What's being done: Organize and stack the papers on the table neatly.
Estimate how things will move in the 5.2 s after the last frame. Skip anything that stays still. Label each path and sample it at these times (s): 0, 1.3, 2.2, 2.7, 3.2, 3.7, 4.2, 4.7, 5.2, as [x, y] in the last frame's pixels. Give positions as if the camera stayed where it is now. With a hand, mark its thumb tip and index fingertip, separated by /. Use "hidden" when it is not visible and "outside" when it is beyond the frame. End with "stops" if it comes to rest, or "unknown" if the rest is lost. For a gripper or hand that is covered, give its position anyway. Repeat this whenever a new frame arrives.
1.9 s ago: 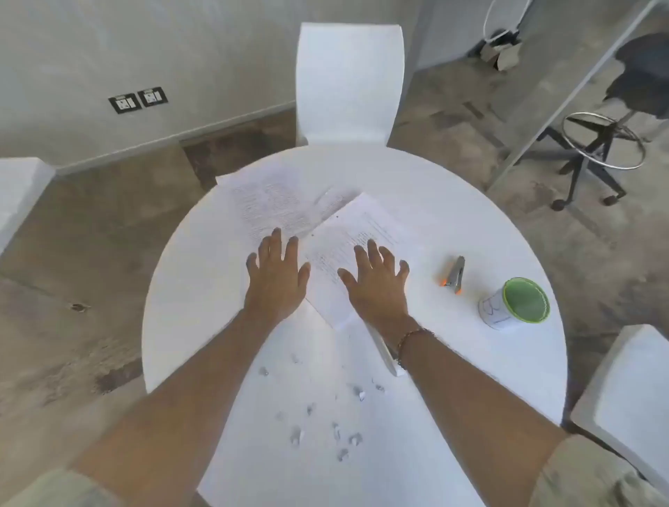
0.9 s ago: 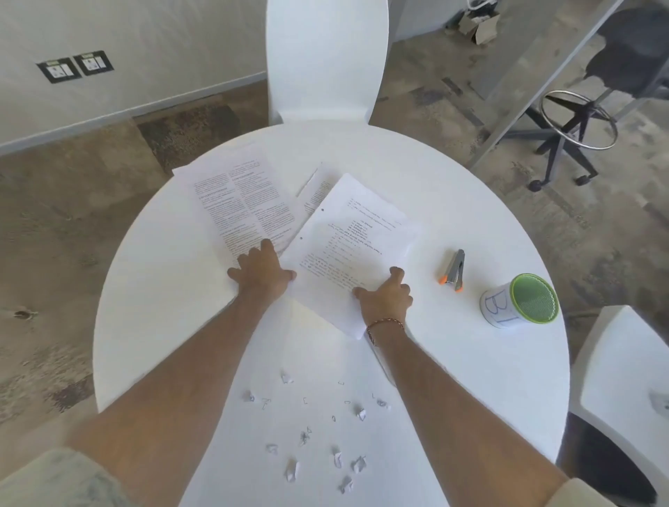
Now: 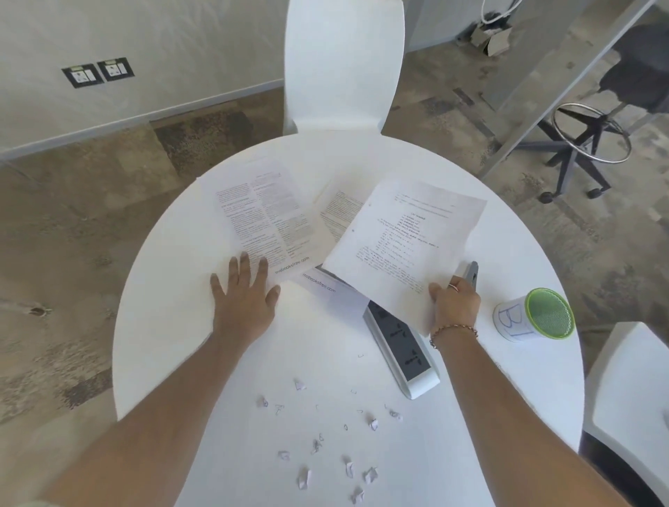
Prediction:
stack of printed white papers: [402, 246] [335, 239] [314, 193] [295, 230] [298, 238] [308, 249] [311, 247] [302, 255] [294, 272]
left hand: [273, 286]/[260, 262] [303, 281]/[289, 252] [273, 221]/[274, 202] [260, 232]/[255, 212] [259, 242]/[255, 227] [261, 257]/[250, 238] [259, 263]/[251, 248] [248, 266]/[241, 251] [240, 273]/[240, 272]
right hand: [432, 285]/[437, 280] [370, 254]/[392, 254] [354, 242]/[356, 231] [330, 258]/[334, 237] [350, 259]/[345, 251] [358, 271]/[350, 245] [360, 281]/[368, 273] [352, 278]/[353, 266] [342, 282]/[343, 269]

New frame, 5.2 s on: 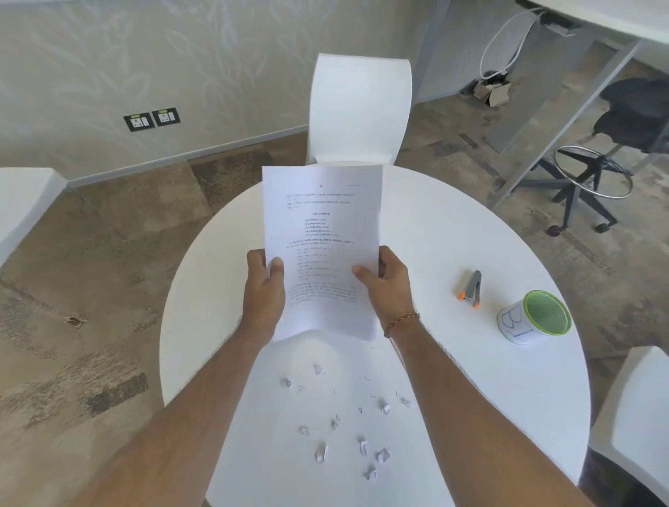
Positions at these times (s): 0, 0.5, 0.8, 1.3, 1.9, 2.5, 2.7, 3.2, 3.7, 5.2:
stack of printed white papers: [322, 251] [335, 240] [327, 254] [323, 260] [317, 242] [334, 246] [330, 257] [330, 251] [330, 258] [393, 328]
left hand: [275, 260]/[274, 261] [292, 285]/[287, 268] [294, 295]/[292, 275] [294, 291]/[288, 276] [293, 269]/[258, 275] [286, 263]/[290, 252] [295, 271]/[289, 253] [296, 257]/[290, 238] [288, 257]/[293, 240] [344, 263]/[347, 265]
right hand: [358, 271]/[360, 259] [382, 233]/[363, 220] [366, 252]/[353, 238] [363, 259]/[350, 247] [368, 256]/[365, 251] [372, 276]/[374, 253] [367, 284]/[373, 262] [372, 277]/[369, 258] [377, 263]/[383, 266] [441, 330]/[438, 315]

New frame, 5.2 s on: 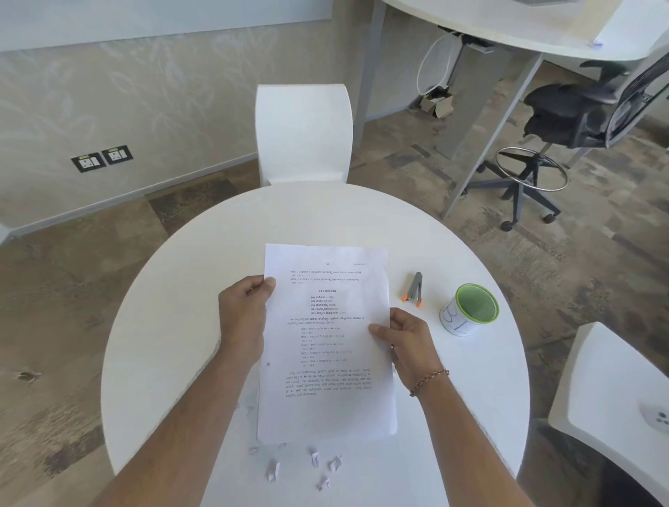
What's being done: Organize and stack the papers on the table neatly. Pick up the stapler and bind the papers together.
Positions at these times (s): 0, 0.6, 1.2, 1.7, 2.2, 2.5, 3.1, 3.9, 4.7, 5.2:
stack of printed white papers: [326, 337] [325, 333] [326, 313] [333, 308] [331, 311] [334, 319] [346, 367] [361, 374] [351, 368] [349, 367]
gray and orange stapler: [414, 289] [414, 289] [414, 289] [412, 284] [424, 273] [433, 210] [363, 213] [357, 205] [350, 199] [359, 194]
left hand: [274, 281]/[277, 282] [274, 274]/[277, 277] [285, 277]/[298, 275] [289, 272]/[302, 268] [283, 278]/[299, 272] [287, 281]/[304, 279] [307, 308]/[326, 310] [328, 304]/[349, 304] [323, 296]/[342, 300] [324, 294]/[344, 298]
right hand: [371, 332]/[369, 318] [367, 328]/[365, 314] [398, 284]/[393, 290] [398, 302]/[407, 295] [423, 264]/[426, 266] [430, 201]/[427, 207] [368, 198]/[373, 186] [354, 175]/[360, 208] [351, 165]/[353, 207] [354, 151]/[361, 204]

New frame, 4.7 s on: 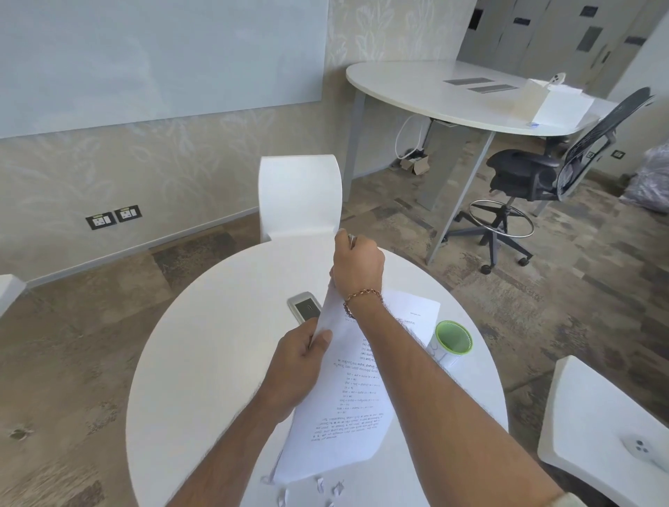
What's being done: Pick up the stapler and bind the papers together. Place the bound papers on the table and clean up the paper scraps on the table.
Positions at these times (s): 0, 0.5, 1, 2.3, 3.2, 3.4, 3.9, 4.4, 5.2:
stack of printed white papers: [350, 382] [349, 382] [338, 378] [320, 308] [327, 313] [319, 330] [309, 267] [277, 271] [281, 276]
gray and orange stapler: [345, 256] [351, 253] [377, 264] [405, 309] [406, 319] stops
left hand: [328, 327]/[342, 330] [329, 326]/[343, 329] [305, 330]/[322, 331] [293, 285]/[303, 282] [308, 284]/[312, 293] [311, 288]/[320, 296] [322, 308]/[313, 274] [311, 322]/[304, 277] [241, 355]/[249, 330]
right hand: [345, 233]/[347, 262] [346, 223]/[353, 259] [388, 236]/[380, 247] [400, 319]/[398, 317] [373, 288]/[378, 280] [326, 262]/[333, 257] [326, 271]/[328, 284] [311, 255]/[318, 275] [333, 229]/[313, 243]

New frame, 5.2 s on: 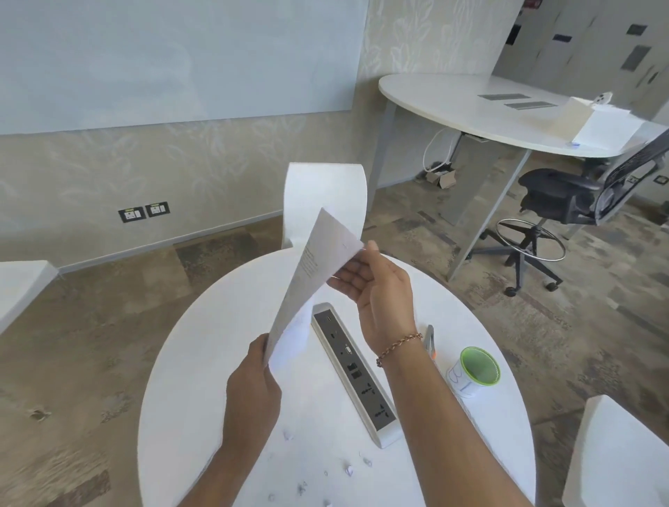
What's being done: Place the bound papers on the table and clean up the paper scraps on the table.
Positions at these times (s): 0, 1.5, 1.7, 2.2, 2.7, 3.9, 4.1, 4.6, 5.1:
stack of printed white papers: [305, 287] [256, 310] [255, 313] [250, 317] stops
small crumpled paper scraps: [324, 476] [324, 476] [324, 476] [324, 476] [324, 476] [324, 476] [324, 476] [326, 501] [336, 470]
left hand: [259, 367]/[269, 341] [220, 360]/[230, 342] [218, 365]/[232, 347] [223, 383]/[234, 367] [259, 415]/[267, 398] outside/[294, 471] outside/[311, 468] [360, 447]/[339, 411] [352, 489]/[338, 457]
right hand: [367, 246]/[344, 258] [291, 343]/[285, 339] [290, 339]/[286, 333] [304, 354]/[303, 340] [326, 401]/[318, 392] [353, 503]/[375, 465] outside/[382, 470] outside/[405, 478] outside/[400, 474]

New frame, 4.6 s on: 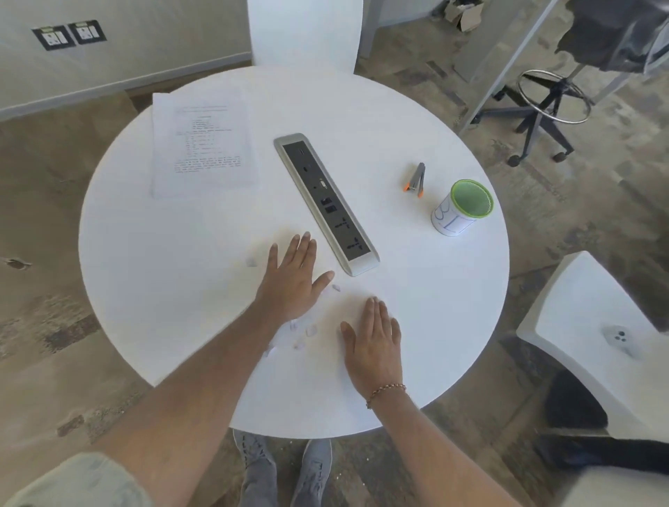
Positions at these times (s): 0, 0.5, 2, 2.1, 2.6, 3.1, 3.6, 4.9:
small crumpled paper scraps: [298, 324] [307, 299] [293, 316] [292, 311] [285, 275] [280, 272] [282, 273] [274, 267]
left hand: [328, 271]/[309, 242] [318, 306]/[306, 283] [320, 351]/[261, 305] [322, 339]/[264, 295] [305, 277]/[257, 251] [245, 296]/[222, 278] [274, 290]/[255, 257] [231, 280]/[232, 255]
right hand: [351, 324]/[373, 300] [357, 322]/[369, 297] [367, 320]/[369, 294] [371, 321]/[374, 295] [386, 318]/[389, 292] [312, 312]/[338, 280] [301, 287]/[306, 250] [279, 269]/[272, 275]

